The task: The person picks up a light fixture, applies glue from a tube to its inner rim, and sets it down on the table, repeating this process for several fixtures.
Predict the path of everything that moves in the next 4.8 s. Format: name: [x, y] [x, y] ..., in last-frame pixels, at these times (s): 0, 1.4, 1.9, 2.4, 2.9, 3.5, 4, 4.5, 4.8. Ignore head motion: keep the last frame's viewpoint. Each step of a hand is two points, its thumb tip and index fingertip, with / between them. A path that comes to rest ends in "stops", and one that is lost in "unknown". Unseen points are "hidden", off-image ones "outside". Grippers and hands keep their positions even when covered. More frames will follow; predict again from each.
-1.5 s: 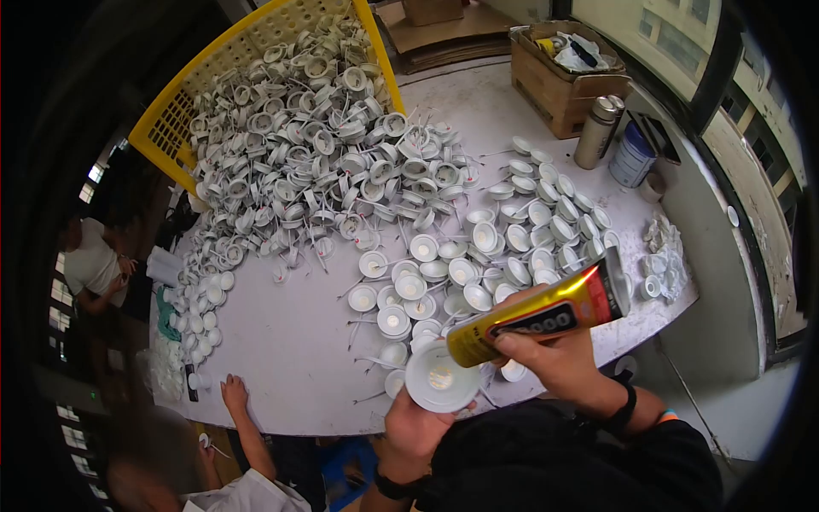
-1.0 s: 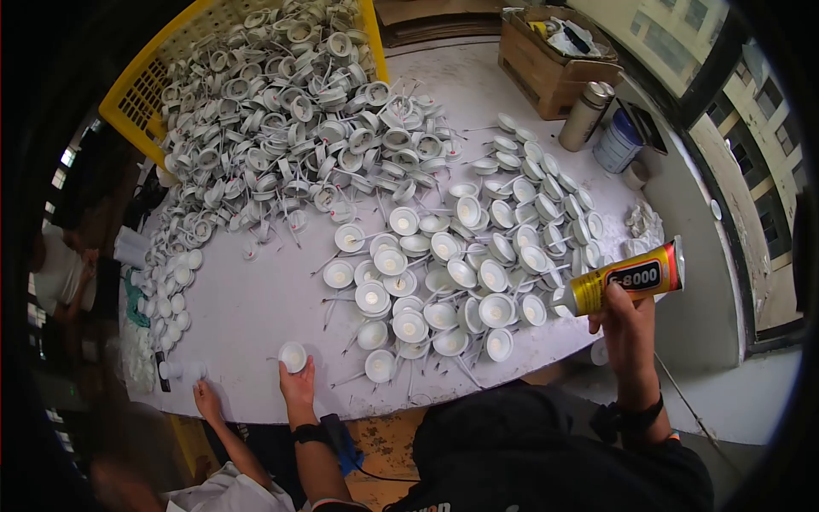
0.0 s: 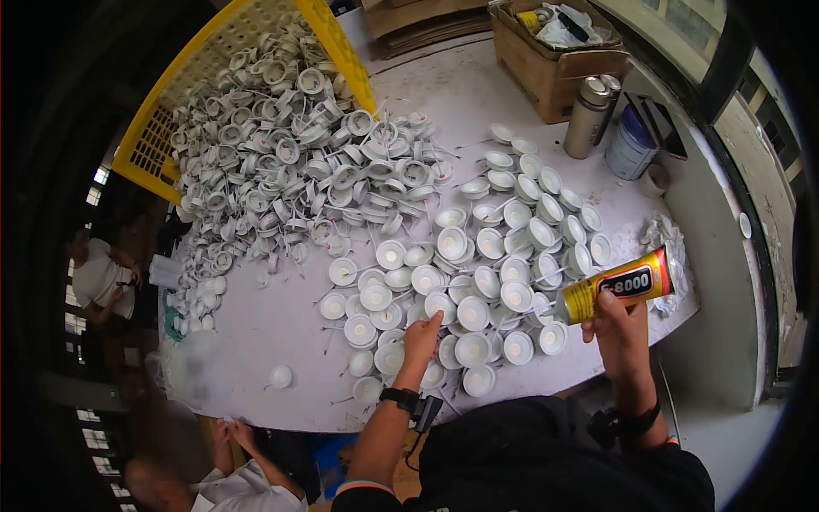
yellow glue tube: [617, 287] [550, 340] [467, 405] [406, 427] [403, 427] [401, 437] [392, 429] [389, 399] [459, 386]
white round light fixture: [439, 308] [322, 407] [303, 430] [342, 426] [350, 430] [350, 427] [350, 416] [329, 416] [286, 387]
left hand: [440, 314]/[436, 331] [346, 396]/[357, 372] [304, 412]/[347, 388] [328, 411]/[383, 393] [335, 417]/[384, 392] [327, 419]/[381, 392] [321, 408]/[366, 382] [296, 409]/[329, 384] [270, 391]/[287, 379]
right hand: [607, 295]/[599, 287] [530, 345]/[526, 331] [441, 419]/[458, 375] [372, 435]/[391, 392] [377, 433]/[378, 397] [381, 434]/[361, 404] [357, 461]/[355, 425] [359, 416]/[371, 379] [439, 393]/[455, 365]

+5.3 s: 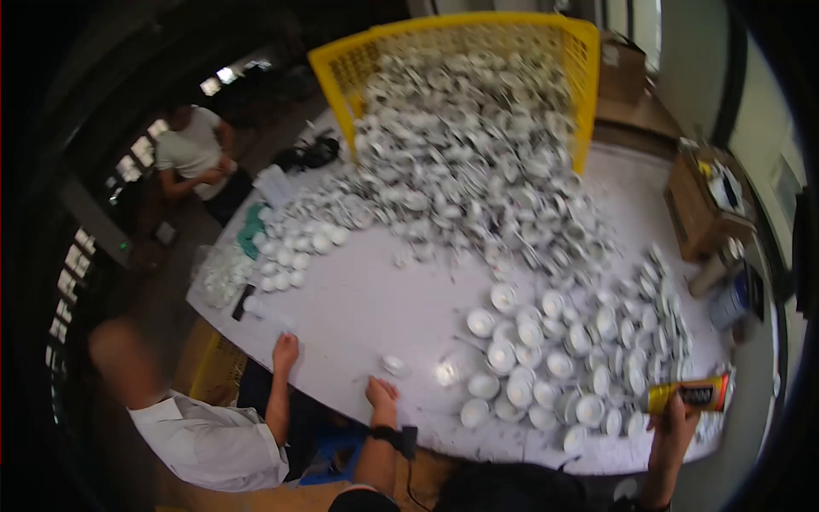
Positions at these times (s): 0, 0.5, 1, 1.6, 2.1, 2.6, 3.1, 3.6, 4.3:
yellow glue tube: [688, 396] [694, 364] [689, 377] [697, 390] [695, 400] [683, 413] [675, 419] [670, 423] [661, 435]
white round light fixture: [502, 355] [502, 355] [496, 355] [495, 349] [568, 403] [599, 427] [596, 430] stops
left hand: [373, 375]/[384, 379] [499, 354]/[485, 360] [490, 352]/[480, 353] [492, 347]/[486, 345] [535, 398]/[553, 388] [566, 414]/[591, 399] [557, 428]/[583, 408] [561, 433]/[588, 410] [556, 429]/[588, 415]
right hand: [675, 398]/[681, 388] [684, 363]/[682, 357] [678, 379]/[678, 366] [684, 390]/[684, 380] [688, 407]/[681, 394] [662, 425]/[666, 400] [639, 428]/[649, 402] [635, 434]/[651, 406] [626, 441]/[638, 413]

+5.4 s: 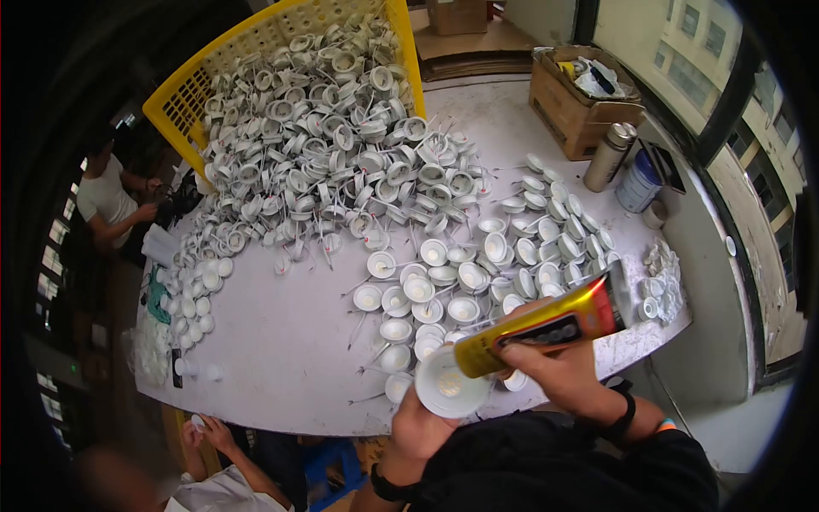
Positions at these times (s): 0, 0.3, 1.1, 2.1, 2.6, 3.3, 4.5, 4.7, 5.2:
yellow glue tube: [540, 325] [613, 321] [636, 297] [636, 275] [609, 333] [574, 363] [544, 361] [533, 337] [548, 322]
white round light fixture: [452, 381] [330, 369] [304, 369] [304, 369] [304, 369] [304, 369] hidden hidden hidden
white round light fixture: [429, 346] [429, 346] [429, 346] [427, 388] [469, 374] [479, 402] [465, 383] [469, 385] [334, 375]
left hand: [408, 379]/[437, 347] [306, 370]/[326, 361] [428, 372]/[434, 376] [424, 387]/[434, 371] [434, 368]/[472, 344] [443, 396]/[491, 373] [422, 378]/[469, 357] [418, 380]/[467, 357] [316, 376]/[341, 362]
right hand: [511, 351]/[512, 325] [602, 329]/[600, 315] [628, 303]/[622, 296] [631, 285]/[621, 274] [584, 349]/[582, 319] [531, 381]/[528, 355] [510, 401]/[509, 366] [494, 366]/[497, 335] [527, 336]/[526, 321]

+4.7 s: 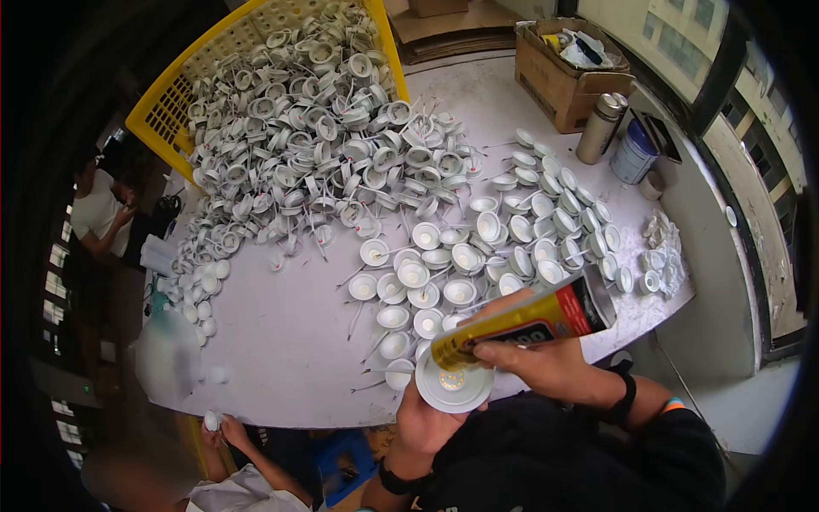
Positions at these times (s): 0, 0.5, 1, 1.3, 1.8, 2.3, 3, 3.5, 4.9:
yellow glue tube: [521, 324] [538, 305] [497, 287] [542, 298] [614, 266] [602, 235] [611, 268] [577, 306] [565, 344]
white round light fixture: [454, 376] [330, 369] [293, 375] [269, 370] [269, 370] [269, 370] [269, 370] hidden hidden
white round light fixture: [412, 273] [412, 273] [412, 273] [412, 273] [412, 273] [413, 274] [418, 333] [469, 364] [458, 359]
left hand: [408, 371]/[457, 345] [315, 370]/[338, 354] [288, 373]/[299, 367] [296, 378]/[300, 378] [393, 294]/[396, 297] [409, 279]/[410, 293] [413, 328]/[433, 309] [422, 351]/[476, 332] [415, 354]/[463, 331]
right hand: [480, 356]/[482, 323] [517, 322]/[516, 305] [480, 307]/[479, 302] [521, 304]/[525, 289] [610, 265]/[602, 266] [597, 234]/[590, 236] [601, 277]/[592, 262] [544, 329]/[546, 293] [522, 381]/[519, 338]

